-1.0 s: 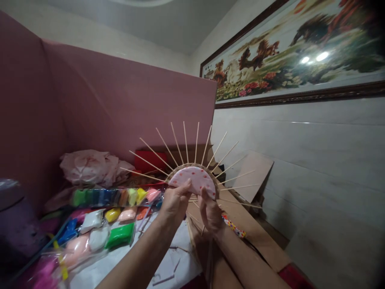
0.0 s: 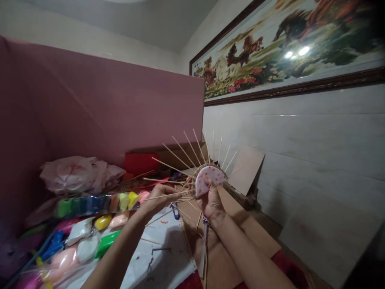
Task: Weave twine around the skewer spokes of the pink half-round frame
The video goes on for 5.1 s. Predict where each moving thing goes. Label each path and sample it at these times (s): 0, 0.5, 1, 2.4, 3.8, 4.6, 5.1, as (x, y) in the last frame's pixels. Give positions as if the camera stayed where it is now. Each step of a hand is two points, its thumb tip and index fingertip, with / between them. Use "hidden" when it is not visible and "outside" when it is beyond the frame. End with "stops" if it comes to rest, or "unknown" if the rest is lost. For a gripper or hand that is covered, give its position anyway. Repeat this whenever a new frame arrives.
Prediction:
pink half-round frame with skewer spokes: (209, 181) (212, 178) (212, 177) (216, 177) (220, 179) (218, 178) (211, 180)
length of tan twine: (179, 221) (161, 222) (155, 212) (157, 231) (164, 240) (153, 251) (174, 242)
left hand: (184, 194)/(179, 201) (161, 174)/(157, 184) (156, 170)/(154, 176) (179, 202)/(171, 205) (186, 212)/(179, 216) (190, 211)/(182, 219) (191, 192)/(189, 194)
right hand: (203, 176)/(201, 174) (207, 175)/(205, 171) (205, 176)/(204, 173) (211, 174)/(208, 171) (214, 174)/(212, 173) (214, 173)/(209, 172) (205, 176)/(198, 175)

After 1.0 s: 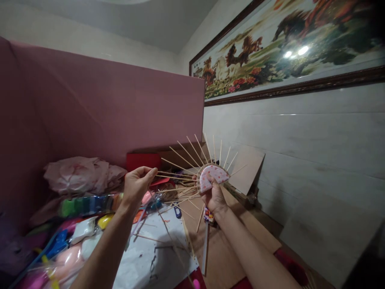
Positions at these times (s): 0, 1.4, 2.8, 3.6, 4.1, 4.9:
pink half-round frame with skewer spokes: (212, 177) (217, 176) (220, 178) (218, 177) (212, 179) (211, 180)
length of tan twine: (158, 210) (159, 230) (166, 238) (156, 249) (177, 240) (176, 241)
left hand: (158, 170)/(156, 175) (181, 201)/(173, 204) (188, 211)/(181, 215) (192, 210)/(184, 218) (192, 190)/(191, 193) (193, 190)/(187, 196)
right hand: (206, 175)/(205, 173) (212, 174)/(209, 170) (215, 173)/(213, 172) (215, 172)/(210, 171) (206, 175)/(199, 174) (206, 176)/(200, 175)

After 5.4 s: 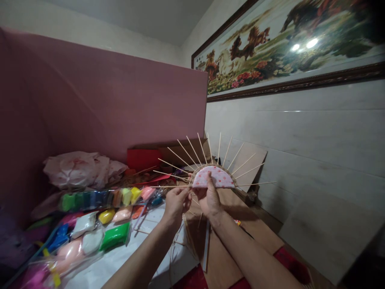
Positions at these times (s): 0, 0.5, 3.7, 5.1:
pink half-round frame with skewer spokes: (212, 177) (210, 178) (171, 211) (172, 213)
length of tan twine: (176, 237) (175, 239) (200, 228) (200, 229)
left hand: (193, 186)/(190, 195) (191, 185)/(190, 190) (184, 187)/(187, 182) unknown
right hand: (208, 173)/(202, 172) (206, 174)/(201, 174) (194, 180)/(189, 183) (195, 179)/(194, 181)

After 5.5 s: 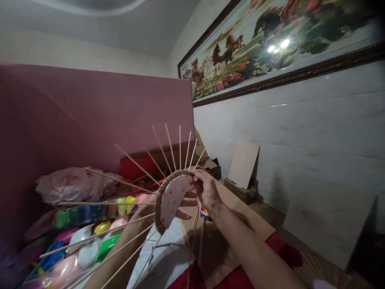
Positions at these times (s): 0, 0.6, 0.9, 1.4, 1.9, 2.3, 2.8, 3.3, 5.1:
pink half-round frame with skewer spokes: (173, 197) (156, 187) (148, 188) (144, 192) (145, 191) (146, 192) (146, 192) (145, 192) (116, 182)
length of tan twine: (196, 221) (188, 230) (186, 236) (181, 242) (180, 247) (180, 247) (181, 246) (181, 248) (147, 276)
left hand: (175, 188)/(189, 185) (183, 184)/(181, 177) (172, 188)/(170, 187) (165, 194)/(168, 191) (166, 194)/(171, 193) (166, 194)/(171, 194) (166, 194)/(172, 195) (165, 194)/(171, 195) (141, 181)/(143, 180)
right hand: (194, 172)/(195, 173) (187, 180)/(187, 181) (178, 186)/(178, 192) (178, 192)/(175, 193) (179, 193)/(175, 192) (180, 192)/(175, 192) (180, 194)/(175, 193) (179, 194)/(176, 194) (175, 220)/(174, 219)

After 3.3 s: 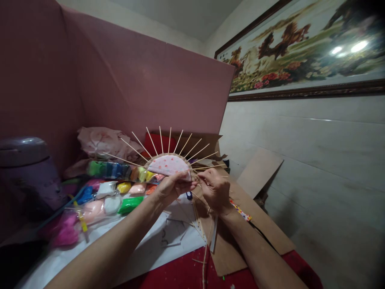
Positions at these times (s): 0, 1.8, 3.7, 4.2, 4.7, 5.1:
pink half-round frame with skewer spokes: (168, 166) (147, 147) (142, 149) (146, 148) (151, 146) (155, 148)
length of tan twine: (201, 225) (182, 237) (189, 219) stops
large gold-handled scissors: hidden hidden (210, 167) (245, 197) (222, 210) (220, 204)
left hand: (186, 174)/(192, 176) (170, 154)/(172, 153) (164, 156)/(167, 155) (168, 155)/(171, 155) (176, 156)/(179, 158) (179, 158)/(181, 159)
right hand: (200, 177)/(196, 176) (187, 200)/(187, 199) (220, 168)/(213, 161) (251, 196)/(233, 202) (221, 201)/(214, 215) (213, 200)/(207, 203)

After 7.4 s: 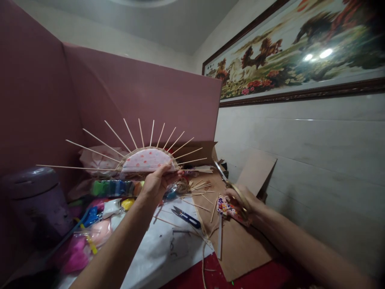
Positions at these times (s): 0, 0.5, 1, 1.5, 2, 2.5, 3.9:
pink half-round frame with skewer spokes: (147, 161) (147, 160) (150, 161) (155, 163) (161, 163) (164, 163) (144, 195)
large gold-handled scissors: (232, 189) (203, 184) (195, 183) (198, 180) stops
left hand: (171, 166)/(174, 165) (171, 164)/(173, 163) (174, 167)/(176, 165) (178, 168)/(180, 168) (186, 170)/(188, 171) (188, 171)/(192, 173) (171, 199)/(174, 198)
right hand: (221, 189)/(228, 193) (204, 185)/(203, 182) (196, 182)/(192, 178) (198, 185)/(197, 187) (197, 176)/(196, 176) (201, 173)/(198, 175) (239, 203)/(239, 205)

